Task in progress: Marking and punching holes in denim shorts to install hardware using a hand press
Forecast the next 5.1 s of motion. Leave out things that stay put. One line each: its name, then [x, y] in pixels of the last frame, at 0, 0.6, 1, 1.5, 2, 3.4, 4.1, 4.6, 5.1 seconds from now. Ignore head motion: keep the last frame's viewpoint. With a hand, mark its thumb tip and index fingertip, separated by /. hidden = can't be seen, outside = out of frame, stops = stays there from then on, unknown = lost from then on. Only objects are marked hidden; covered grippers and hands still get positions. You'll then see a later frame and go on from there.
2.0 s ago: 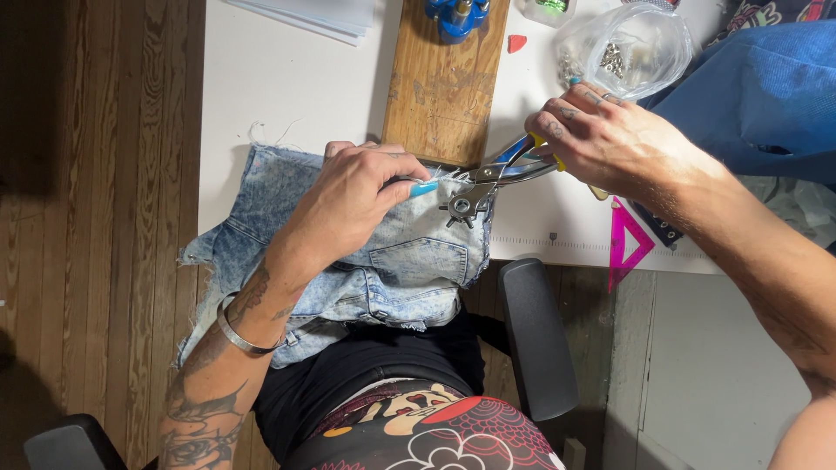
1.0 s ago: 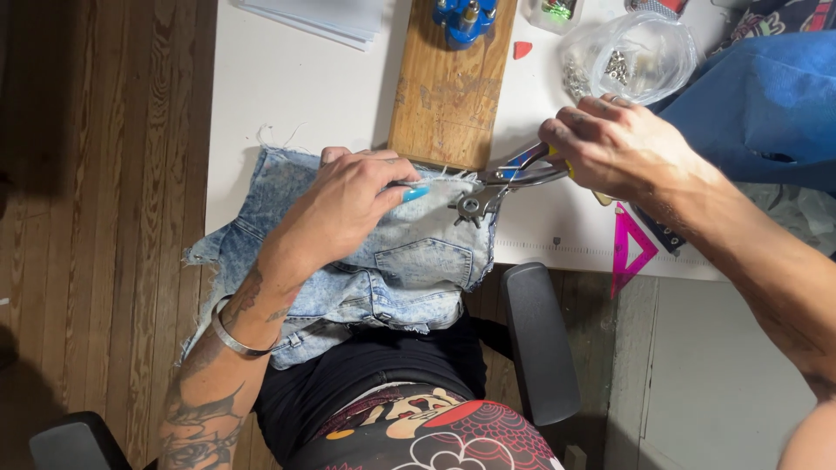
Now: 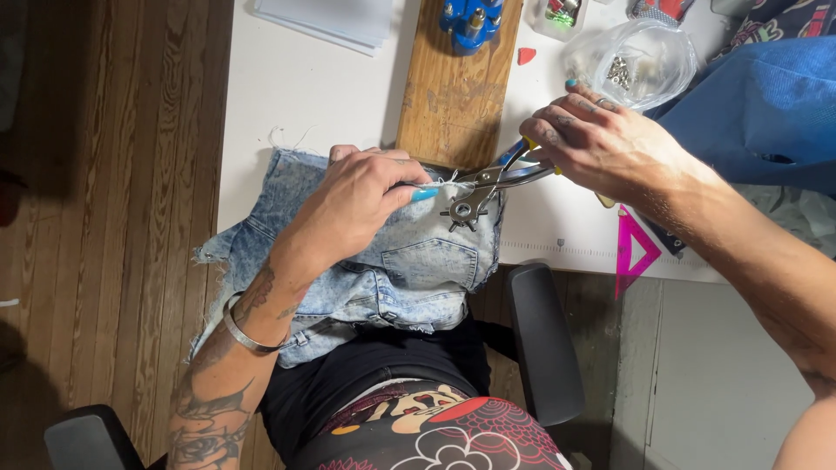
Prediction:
yellow-handled rotary hole punch pliers: [504, 174] [505, 174] [508, 171] [498, 164] [484, 166] [480, 164] [469, 163] stops
left hand: [422, 194]/[428, 192] [419, 192]/[427, 194] [414, 193]/[424, 191] [403, 196]/[414, 189] [401, 195]/[413, 189] [379, 193]/[391, 182] stops
right hand: [543, 140]/[532, 128] [542, 144]/[535, 126] [541, 135]/[542, 129] [537, 129]/[513, 113] [521, 125]/[509, 117] [525, 128]/[507, 110] [508, 116]/[478, 104] [514, 112]/[483, 101] [515, 117]/[493, 101]

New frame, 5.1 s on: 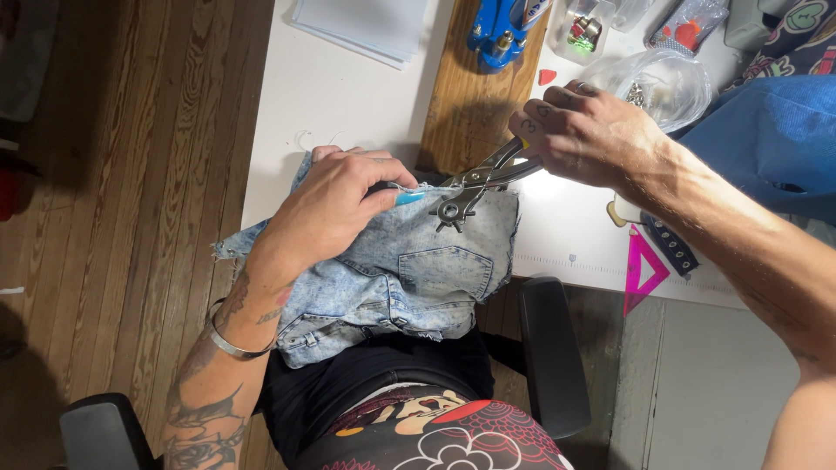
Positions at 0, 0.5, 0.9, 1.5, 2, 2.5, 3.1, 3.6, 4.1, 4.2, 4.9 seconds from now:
acid-wash denim shorts: [388, 264] [383, 262] [380, 263] [381, 264] [382, 264] [379, 266] [375, 265] [375, 266] [375, 267] [374, 266] [360, 268]
yellow-handled rotary hole punch pliers: [494, 170] [486, 167] [480, 168] [478, 172] [482, 172] [476, 168] [463, 170] [463, 172] [469, 176] [475, 175] [448, 168]
left hand: [400, 196]/[414, 191] [391, 194]/[407, 190] [388, 195]/[408, 192] [395, 196]/[406, 191] [393, 191]/[404, 193] [370, 190]/[379, 191] [370, 189]/[378, 194] [369, 189]/[377, 195] [366, 191]/[376, 195] [353, 193]/[362, 200] [335, 187]/[341, 192]
right hand: [537, 132]/[516, 116] [527, 140]/[500, 123] [523, 148]/[496, 126] [517, 139]/[488, 124] [516, 150]/[523, 143] [514, 138]/[515, 135] [493, 150]/[503, 141] [483, 158]/[505, 144] [488, 156]/[511, 146] [498, 155]/[510, 145] [468, 153]/[483, 132]

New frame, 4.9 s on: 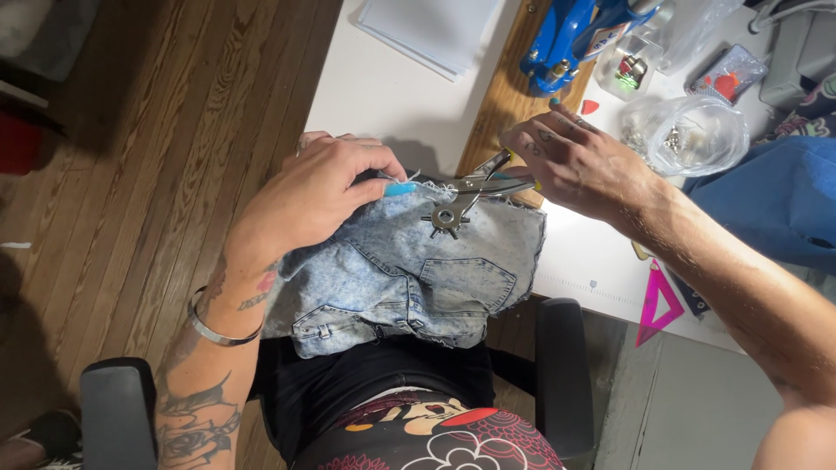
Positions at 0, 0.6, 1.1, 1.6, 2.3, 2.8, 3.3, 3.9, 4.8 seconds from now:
yellow-handled rotary hole punch pliers: [491, 180] [487, 178] [489, 179] [490, 178] [470, 174] [473, 173] [476, 176] [462, 175] [481, 179]
left hand: [390, 183]/[394, 188] [389, 184]/[395, 191] [391, 184]/[396, 191] [382, 190]/[384, 193] [379, 187]/[386, 192] [381, 188]/[385, 193] [370, 184]/[373, 192] [366, 189]/[371, 194] [366, 200]/[367, 195]
right hand: [513, 168]/[530, 150] [504, 171]/[525, 149] [507, 167]/[530, 150] [509, 169]/[527, 151] [484, 170]/[503, 147] [487, 163]/[512, 148] [512, 157]/[512, 146] [495, 159]/[501, 143] [511, 175]/[522, 151]

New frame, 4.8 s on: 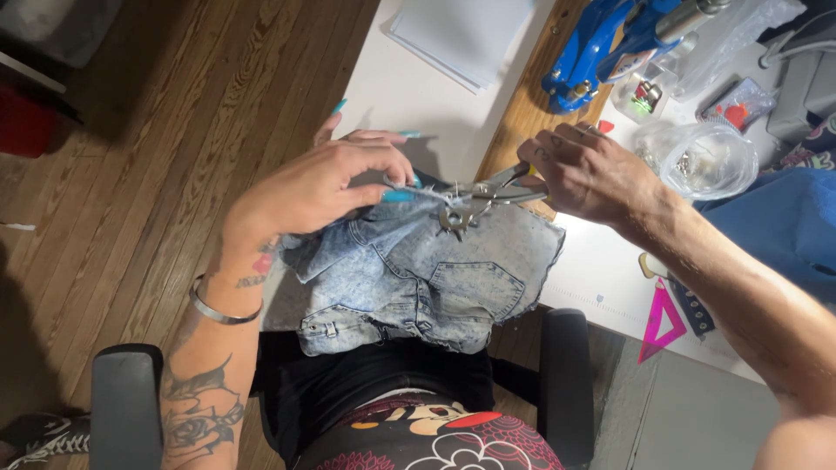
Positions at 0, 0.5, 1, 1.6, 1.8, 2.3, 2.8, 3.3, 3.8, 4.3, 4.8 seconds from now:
acid-wash denim shorts: [418, 268] [415, 266] [415, 266] [412, 264] [411, 263] [414, 265] [425, 275] [428, 283] stops
yellow-handled rotary hole punch pliers: [500, 191] [482, 185] [475, 181] [476, 180] [477, 183] [502, 195] [513, 209] [513, 211] [511, 208] [520, 210] [522, 208]
left hand: [397, 203]/[397, 197] [390, 175]/[386, 179] [388, 174]/[386, 179] [384, 172]/[388, 177] [383, 174]/[387, 176] [390, 174]/[385, 183] [440, 181]/[427, 199] [443, 183]/[429, 201] [438, 183]/[423, 202] [445, 191]/[430, 203] [452, 189]/[438, 198]
right hand: [530, 189]/[542, 167] [516, 197]/[515, 155] [487, 190]/[504, 148] [486, 186]/[501, 150] [489, 184]/[504, 153] [527, 202]/[531, 174] [514, 217]/[522, 177] [515, 214]/[521, 177] [516, 209]/[523, 177] [530, 208]/[530, 181] [527, 225]/[535, 172]

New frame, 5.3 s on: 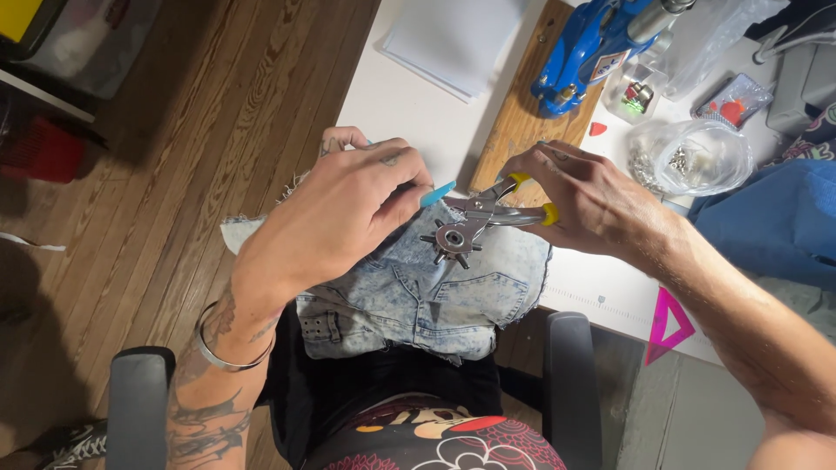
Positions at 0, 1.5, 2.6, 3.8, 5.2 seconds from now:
acid-wash denim shorts: [413, 279] [410, 280] [427, 291] [417, 290] [451, 290]
yellow-handled rotary hole punch pliers: [499, 209] [526, 234] [538, 245] [533, 238] [618, 229]
left hand: [418, 188]/[415, 200] [434, 213]/[422, 227] [475, 217]/[469, 227] [461, 206]/[453, 215] [335, 253]/[339, 249]
right hand: [505, 225]/[509, 175] [537, 225]/[541, 205] [540, 265]/[533, 219] [529, 260]/[539, 251] [595, 240]/[641, 243]

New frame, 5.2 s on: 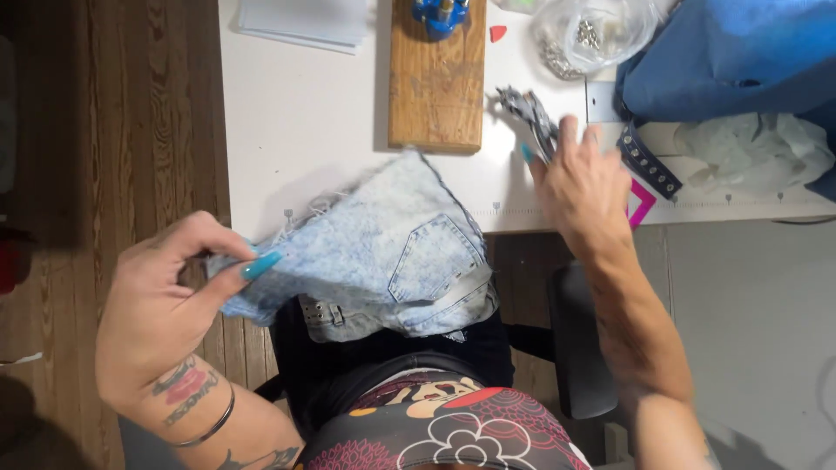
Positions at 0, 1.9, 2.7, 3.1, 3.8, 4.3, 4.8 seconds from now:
acid-wash denim shorts: [381, 255] outside [418, 442] [364, 414] [438, 386] [440, 351] [423, 253]
left hand: [243, 266]/[243, 260] [145, 297]/[87, 353] [367, 391]/[365, 344] [412, 307]/[370, 299] [348, 360]/[361, 356] [296, 255]/[316, 288] [345, 166]/[329, 145]
right hand: [520, 147]/[567, 133] [351, 333]/[427, 267] [427, 291]/[409, 280] [406, 358]/[396, 246] [551, 293]/[540, 291] [581, 242]/[553, 232] [517, 162]/[524, 118]

